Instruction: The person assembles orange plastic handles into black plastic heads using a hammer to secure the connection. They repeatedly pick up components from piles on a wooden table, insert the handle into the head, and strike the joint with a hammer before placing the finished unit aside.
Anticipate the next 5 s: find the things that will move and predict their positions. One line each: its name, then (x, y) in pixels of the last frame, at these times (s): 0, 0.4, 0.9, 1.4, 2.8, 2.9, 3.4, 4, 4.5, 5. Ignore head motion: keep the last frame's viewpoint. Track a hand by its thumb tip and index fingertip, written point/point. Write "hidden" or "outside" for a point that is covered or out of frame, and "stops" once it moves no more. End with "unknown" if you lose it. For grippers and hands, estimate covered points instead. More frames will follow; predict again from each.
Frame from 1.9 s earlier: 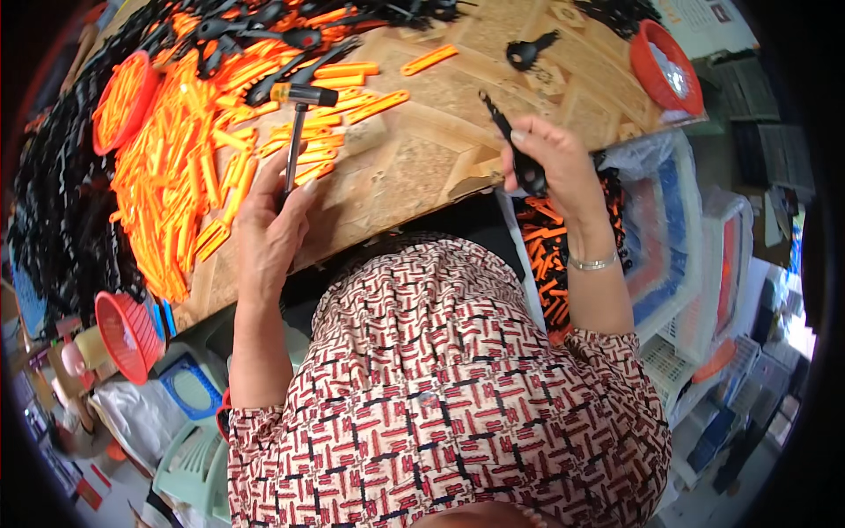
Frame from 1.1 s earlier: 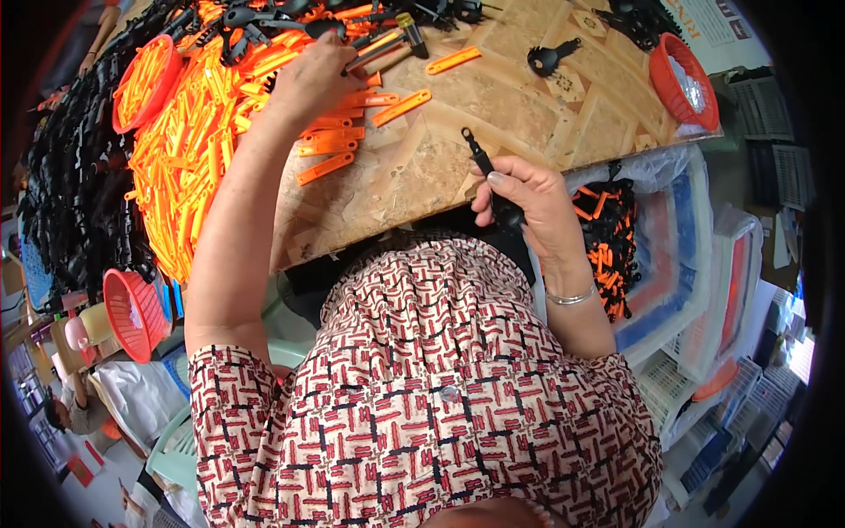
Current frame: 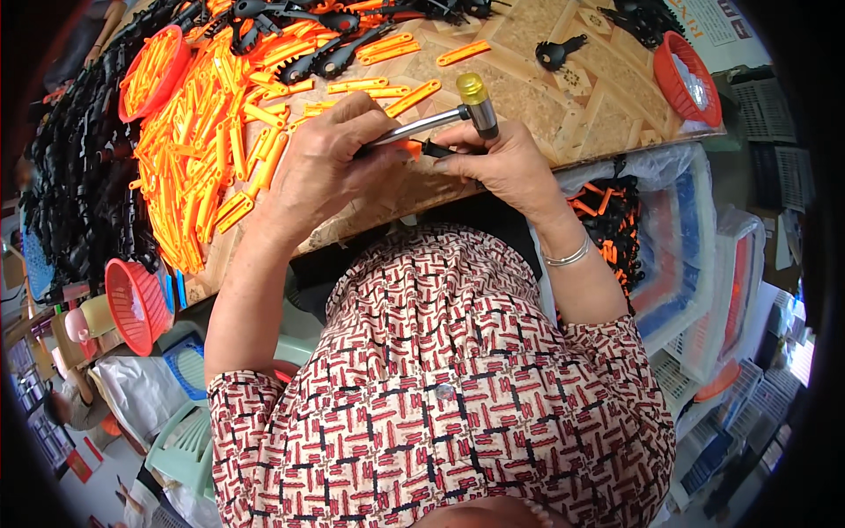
small mallet with yellow and black head: (403, 132) (399, 142) (397, 162) (395, 84) (436, 134) (436, 135) (413, 174) (427, 194) (372, 180) (370, 133)
black pasta server head: (456, 153) (452, 167) (441, 196) (488, 212) (496, 218) (497, 214) (501, 218) (499, 223) (607, 226) hidden
orange plastic handle half: (393, 148) (391, 162) (389, 184) (448, 169) (461, 156) (463, 153) (466, 152) (463, 154) (572, 180) hidden
orange plastic handle half: hidden hidden hidden hidden (460, 152) (462, 150) (465, 149) (462, 151) (572, 178) hidden
left hand: (396, 154)/(394, 135) (393, 163)/(390, 146) (397, 190)/(389, 175) (403, 112)/(388, 97) (463, 151)/(451, 152) (461, 149)/(450, 152) (404, 187)/(415, 146) (406, 204)/(430, 169) (367, 194)/(376, 167) (382, 152)/(381, 139)
right hand: (436, 165)/(433, 144) (431, 179)/(429, 159) (436, 199)/(432, 185) (474, 215)/(471, 210) (473, 176)/(473, 211) (475, 175)/(480, 211) (478, 176)/(479, 206) (479, 182)/(471, 201) (586, 204)/(585, 213) (574, 46)/(594, 58)

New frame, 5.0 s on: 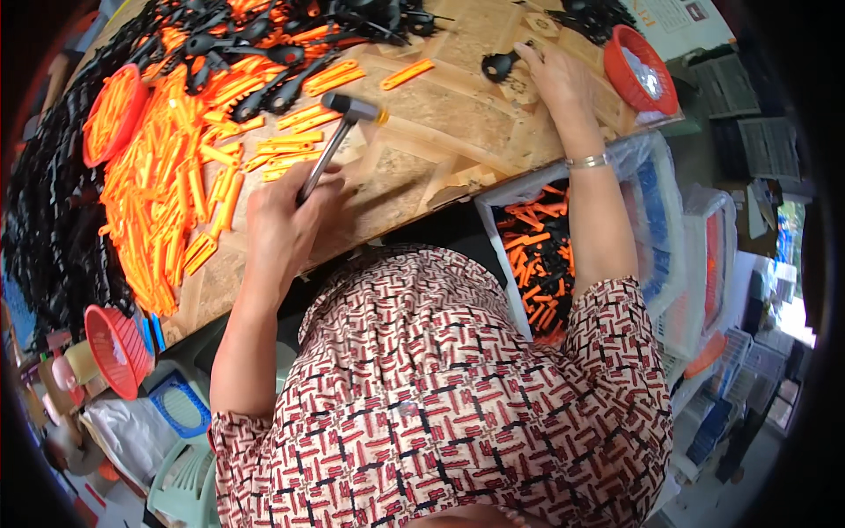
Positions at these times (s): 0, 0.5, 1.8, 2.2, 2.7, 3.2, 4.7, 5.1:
small mallet with yellow and black head: (319, 166) (330, 102) (330, 30) (278, 27) (240, 88) (240, 76) (287, 191) (291, 195)
black pasta server head: (503, 63) (461, 112) hidden hidden hidden hidden hidden hidden
black pasta server head: hidden hidden hidden hidden hidden hidden (385, 181) (398, 199)
left hand: (332, 185)/(331, 171) (340, 106)/(339, 86) (344, 39)/(343, 15) (284, 47)/(301, 26) (248, 111)/(249, 87) (254, 97)/(251, 83) (319, 175)/(314, 171) (327, 198)/(321, 171)
right hand: (517, 52)/(539, 62) (466, 104)/(472, 98) (377, 94)/(393, 18) (386, 50)/(390, 21) (410, 35)/(414, 23) (408, 39)/(402, 14) (369, 176)/(356, 184) (383, 186)/(366, 200)

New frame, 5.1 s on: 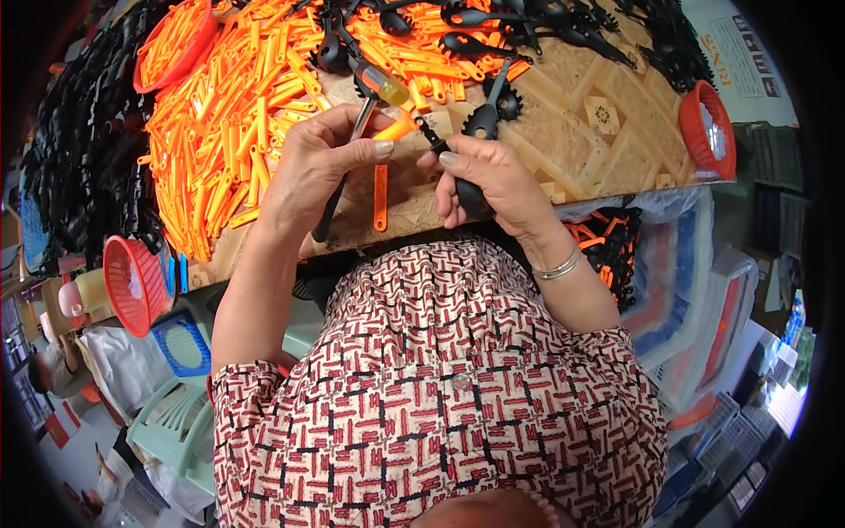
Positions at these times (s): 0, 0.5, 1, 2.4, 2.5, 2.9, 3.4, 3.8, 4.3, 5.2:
small mallet with yellow and black head: (354, 143) (352, 154) (364, 170) (368, 154) (370, 154) (372, 145) (359, 152) (346, 178) (365, 208) (283, 132)
black pasta server head: (456, 169) (453, 194) (450, 195) (463, 172) (464, 172) (463, 172) (459, 173) (464, 182) stops
orange plastic handle half: (388, 133) (390, 163) (397, 171) (409, 161) stops
left hand: (390, 151)/(387, 127) (380, 169)/(373, 155) (387, 176)/(388, 160) (400, 162)/(396, 158) (401, 162)/(395, 159) (397, 157)/(392, 154) (399, 146)/(389, 128) (375, 168)/(374, 140) (386, 190)/(389, 173) (313, 122)/(313, 114)
right hand: (445, 152)/(423, 164) (425, 176)/(413, 194) (424, 189)/(420, 208) (458, 174)/(449, 157) (455, 176)/(446, 156) (455, 174)/(443, 153) (454, 170)/(442, 153) (455, 181)/(450, 164) stops

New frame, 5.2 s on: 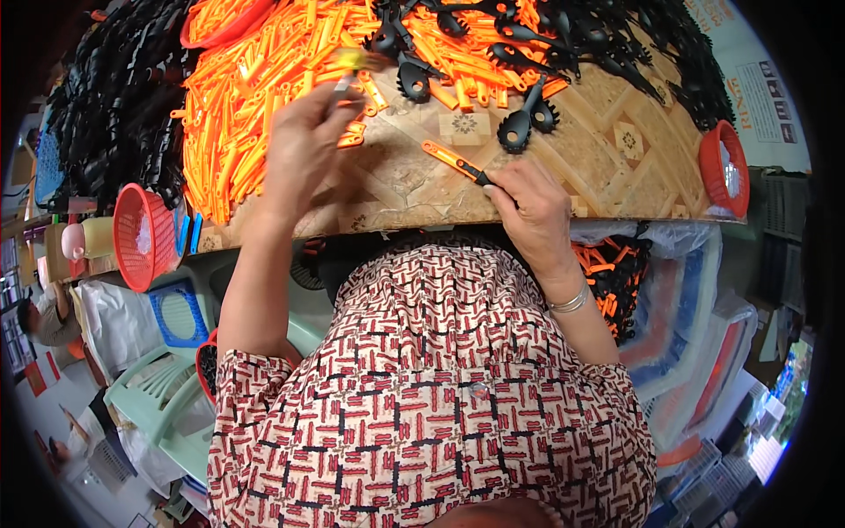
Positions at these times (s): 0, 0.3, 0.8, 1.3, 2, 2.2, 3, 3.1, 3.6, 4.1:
small mallet with yellow and black head: (327, 112) (405, 94) (406, 150) (441, 162) (415, 115) (450, 197) (478, 209) (461, 209) (389, 156) (372, 119)
black pasta server head: (499, 191) (497, 192) (494, 198) (497, 202) (549, 237) (539, 242) (526, 241) (528, 235) (601, 267) hidden
orange plastic handle half: (450, 158) (445, 165) (451, 172) (459, 178) (514, 194) (511, 196) (504, 197) (500, 191) (568, 228) hidden
orange plastic handle half: hidden hidden (444, 162) (459, 176) (515, 191) (512, 193) (505, 195) (501, 189) (568, 225) hidden
black pasta server head: (411, 75) (394, 51) (359, 55) stops
left hand: (360, 107)/(360, 99) (435, 86)/(433, 72) (443, 160)/(450, 148) (469, 175)/(468, 159) (448, 142)/(454, 108) (461, 211)/(476, 182) (470, 210)/(508, 183) (454, 215)/(484, 194) (401, 158)/(411, 131) (407, 127)/(407, 125)
right hand: (493, 190)/(493, 176) (490, 192)/(490, 178) (490, 199)/(493, 186) (491, 201)/(492, 184) (540, 235)/(542, 220) (530, 238)/(538, 227) (523, 239)/(527, 229) (524, 239)/(526, 229) (589, 259)/(594, 245) (514, 123)/(532, 94)

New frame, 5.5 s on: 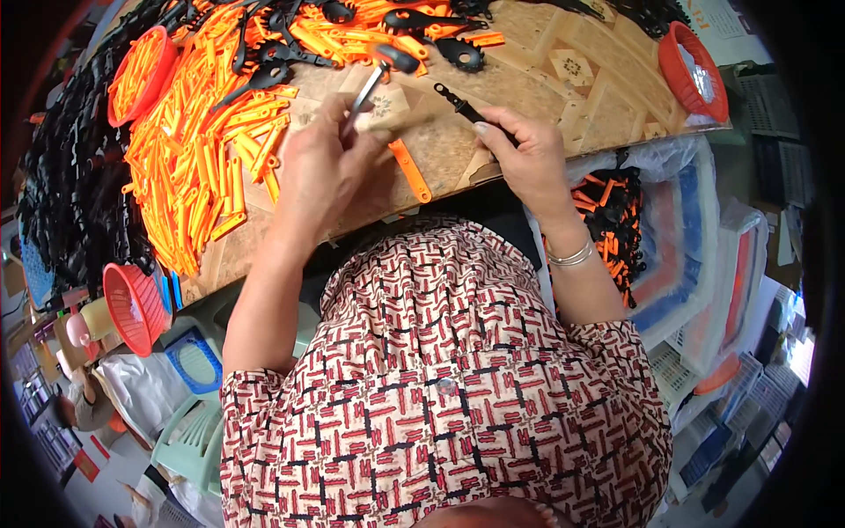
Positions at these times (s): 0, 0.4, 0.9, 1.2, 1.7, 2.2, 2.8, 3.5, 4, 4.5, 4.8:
small mallet with yellow and black head: (351, 119) (385, 155) (347, 123) (343, 128) (329, 149) (340, 155) (349, 154) (346, 161) (342, 138) (322, 173) (251, 138)
black pasta server head: (482, 121) (490, 128) (456, 146) (452, 132) (429, 134) (428, 159) (434, 177) (428, 187) (506, 187) (489, 194) (484, 187)
orange plastic handle half: (409, 170) (406, 149) (385, 134) (383, 130) (359, 147) (352, 169) (366, 175) (365, 178) (452, 157) (439, 167) (438, 155)
left hand: (378, 133)/(364, 117) (398, 162)/(379, 153) (377, 136)/(364, 131) (372, 136)/(361, 136) (359, 165)/(355, 145) (354, 185)/(341, 158) (363, 180)/(347, 156) (366, 177)/(345, 177) (350, 158)/(358, 131) (325, 181)/(324, 153) (270, 142)/(254, 134)
right hand: (479, 130)/(473, 116) (487, 128)/(481, 123) (453, 148)/(442, 146) (445, 122)/(428, 122) (424, 132)/(405, 123) (423, 163)/(404, 156) (420, 180)/(408, 178) (429, 189)/(417, 180) (502, 196)/(500, 169) (489, 202)/(492, 178) (482, 194)/(491, 172)

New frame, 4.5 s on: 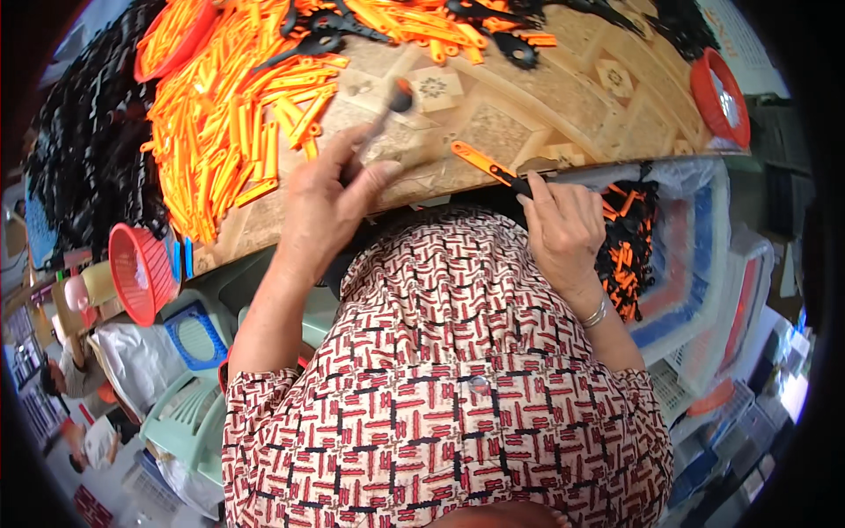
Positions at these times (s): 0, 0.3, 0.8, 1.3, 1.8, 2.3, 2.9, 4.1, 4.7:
small mallet with yellow and black head: (360, 152) (285, 109) (326, 115) (446, 135) (436, 142) (447, 143) (418, 171) (430, 167) (451, 112)
black pasta server head: (531, 193) (528, 184) (531, 190) (497, 212) (492, 212) (503, 219) (503, 222) (509, 212) (503, 212)
orange plastic handle half: (481, 160) (480, 147) (478, 156) (470, 164) (461, 158) (472, 155) (469, 151) (477, 144) (472, 149)
orange plastic handle half: hidden (310, 153) (355, 100) (469, 146) (460, 153) (471, 151) (469, 149) (476, 141) (470, 147)
left hand: (364, 160)/(365, 131) (306, 114)/(289, 105) (355, 106)/(351, 106) (472, 147)/(468, 140) (462, 155)/(461, 152) (474, 155)/(471, 151) (404, 192)/(426, 153) (433, 184)/(430, 146) (467, 132)/(454, 125)
right hand: (526, 200)/(533, 177) (520, 192)/(532, 171) (519, 191)/(532, 177) (490, 198)/(488, 207) (482, 191)/(479, 206) (483, 178)/(485, 208) (483, 175)/(485, 202) (492, 164)/(488, 191) (491, 164)/(479, 189)

